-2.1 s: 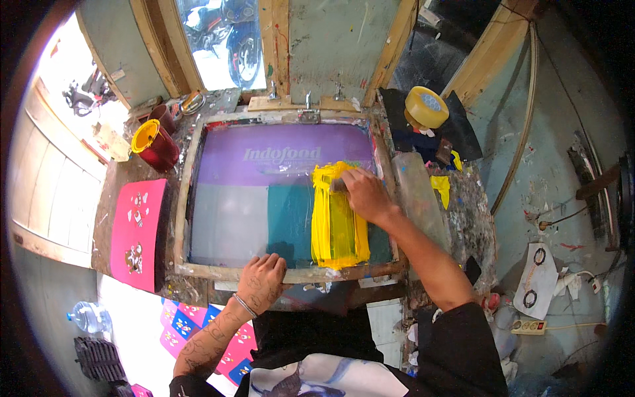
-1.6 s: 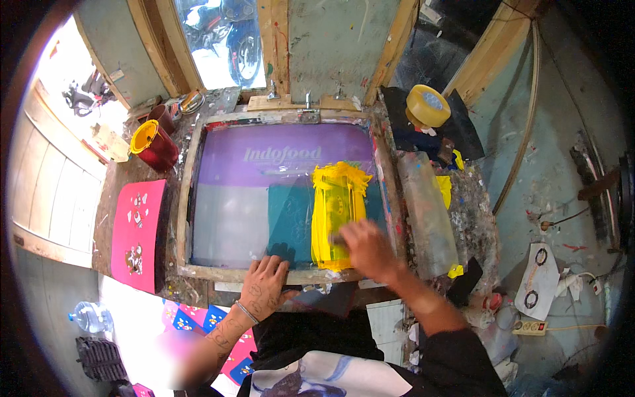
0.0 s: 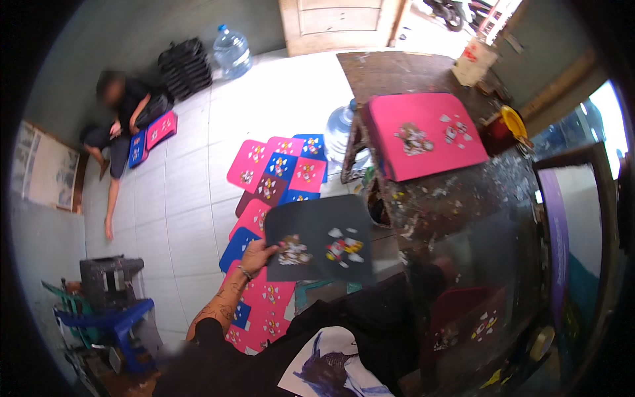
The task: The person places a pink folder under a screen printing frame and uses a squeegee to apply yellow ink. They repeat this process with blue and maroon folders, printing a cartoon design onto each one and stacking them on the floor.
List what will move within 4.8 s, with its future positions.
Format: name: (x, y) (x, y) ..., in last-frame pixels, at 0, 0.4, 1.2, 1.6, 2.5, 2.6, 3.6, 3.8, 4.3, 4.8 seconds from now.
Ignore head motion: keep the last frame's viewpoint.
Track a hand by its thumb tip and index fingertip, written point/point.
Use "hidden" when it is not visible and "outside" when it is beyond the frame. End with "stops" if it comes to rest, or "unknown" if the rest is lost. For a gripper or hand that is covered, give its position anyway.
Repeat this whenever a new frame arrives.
wooden screen printing frame: hidden hidden (574, 263) (592, 268) (592, 294) (589, 288) (590, 289) (591, 287) (591, 289) (526, 297)
dark gray printed folder: (319, 239) (247, 215) (327, 245) stops
maroon printed folder: (466, 323) (466, 323) (466, 323) (482, 328) (467, 322) (467, 322) (472, 327) (473, 328) (461, 353) (461, 353)
clear plastic alignment sheet: (475, 349) (475, 349) (475, 349) (475, 349) (475, 349) (475, 349) (475, 349) (475, 349) (523, 373) (521, 385)
left hand: (279, 247)/(282, 246) (236, 235)/(236, 235) (374, 270)/(376, 259) (471, 301)/(492, 286) (433, 300)/(465, 281) (435, 300)/(465, 280) unknown

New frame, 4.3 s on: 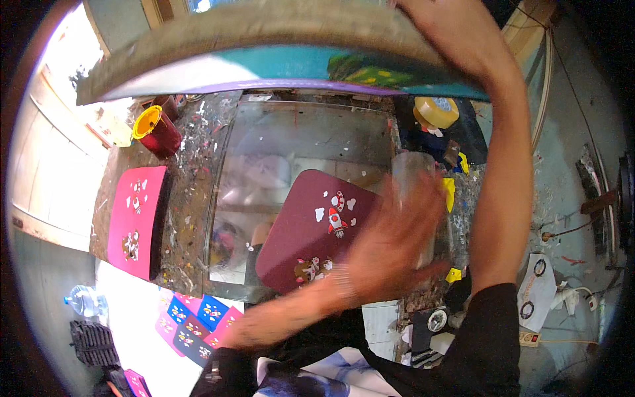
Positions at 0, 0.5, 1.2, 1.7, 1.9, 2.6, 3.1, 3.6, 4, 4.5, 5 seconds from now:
wooden screen printing frame: (283, 58) (288, 177) (283, 190) (286, 190) (285, 190) (288, 188) (284, 190) (288, 186) (287, 189) (289, 187) (300, 134)
small squeegee: hidden (351, 240) (340, 255) (336, 252) (335, 239) (339, 236) (335, 251) (340, 162) (336, 184) (334, 262) (381, 115)
clear plastic alignment sheet: (415, 198) (430, 213) stops
left hand: (422, 261)/(407, 198) (225, 242)/(244, 239) (251, 262)/(250, 280) (251, 267)/(248, 285) (252, 267)/(248, 285) (239, 263)/(240, 279) (234, 267)/(238, 286) (237, 263)/(241, 283) (236, 266)/(240, 285) (241, 257)/(242, 275) (209, 217)/(217, 208)
right hand: outside/(419, 30) (332, 257)/(363, 234) (346, 277)/(348, 259) (344, 265)/(342, 246) (343, 249)/(341, 232) (350, 244)/(346, 233) (345, 252)/(342, 243) (346, 169)/(343, 162) (343, 190)/(339, 181) (333, 271)/(342, 257) (348, 121)/(400, 115)

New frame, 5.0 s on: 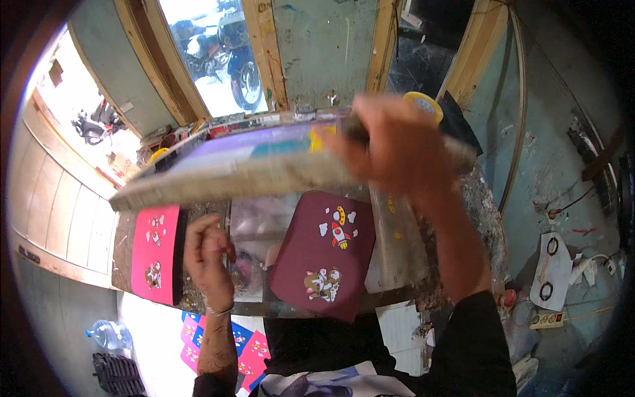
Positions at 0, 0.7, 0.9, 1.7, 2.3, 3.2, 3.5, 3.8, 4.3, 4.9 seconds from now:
wooden screen printing frame: (288, 159) (277, 91) (265, 90) (273, 86) (276, 84) (268, 96) (292, 81) (286, 84) stops
maroon printed folder: (324, 254) (324, 247) (298, 266) (238, 354) (244, 395) (231, 377) (231, 377) (231, 377) hidden hidden
maroon printed folder: hidden hidden (348, 237) (348, 237) (348, 237) (324, 256) (331, 254) stops
left hand: (223, 238)/(229, 230) (380, 286)/(372, 250) (308, 318)/(300, 287) (247, 380)/(246, 376) outside (286, 281)/(284, 240) (291, 282)/(290, 237) (290, 280)/(287, 235) unknown
right hand: (325, 141)/(372, 127) (317, 2)/(384, 30) outside/(380, 23) unknown

